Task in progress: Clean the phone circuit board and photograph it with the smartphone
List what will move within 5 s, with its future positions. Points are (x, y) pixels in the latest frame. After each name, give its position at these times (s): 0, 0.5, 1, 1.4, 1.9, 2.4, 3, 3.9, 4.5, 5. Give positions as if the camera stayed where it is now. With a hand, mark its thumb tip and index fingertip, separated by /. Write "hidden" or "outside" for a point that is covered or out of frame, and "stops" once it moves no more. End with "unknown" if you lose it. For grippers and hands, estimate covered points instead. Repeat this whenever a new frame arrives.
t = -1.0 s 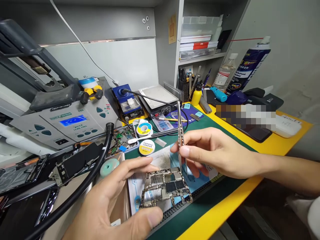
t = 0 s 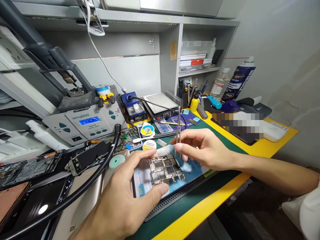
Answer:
perforated metal tweezers: (179, 132) (180, 133) (181, 132) (186, 134) (191, 133) (198, 141) (199, 142) (204, 139) (205, 141) (206, 142)
left hand: (160, 179)/(155, 154) (160, 181)/(162, 155) (159, 179)/(159, 153) (158, 180)/(158, 156) (156, 179)/(157, 157) (156, 182)/(158, 158) (157, 182)/(158, 157) (156, 178)/(152, 155) stops
right hand: (172, 148)/(177, 151) (175, 149)/(176, 153) (174, 150)/(175, 153) (178, 149)/(176, 151) (182, 147)/(180, 148) (184, 157)/(180, 154) (185, 159)/(180, 155) (183, 154)/(187, 152) (185, 156)/(188, 155) (184, 156)/(187, 155)

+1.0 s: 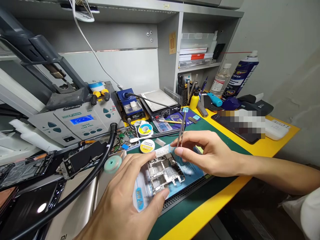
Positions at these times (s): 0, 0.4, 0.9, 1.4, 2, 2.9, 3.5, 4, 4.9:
perforated metal tweezers: (182, 132) (186, 133) (192, 133) (200, 142) (201, 144) (207, 140) (208, 142) (209, 143) (209, 150)
left hand: (157, 182)/(157, 155) (156, 184)/(156, 158) (154, 182)/(155, 158) (154, 186)/(156, 160) (155, 186)/(156, 159) (154, 181)/(149, 157) (153, 182)/(149, 158) (152, 182)/(150, 159) (154, 182)/(152, 161)
right hand: (174, 151)/(175, 154) (178, 150)/(176, 152) (183, 149)/(180, 150) (185, 159)/(181, 157) (186, 162)/(180, 158) (183, 156)/(189, 154) (186, 159)/(189, 157) (185, 159)/(188, 158) (182, 163)/(179, 162)

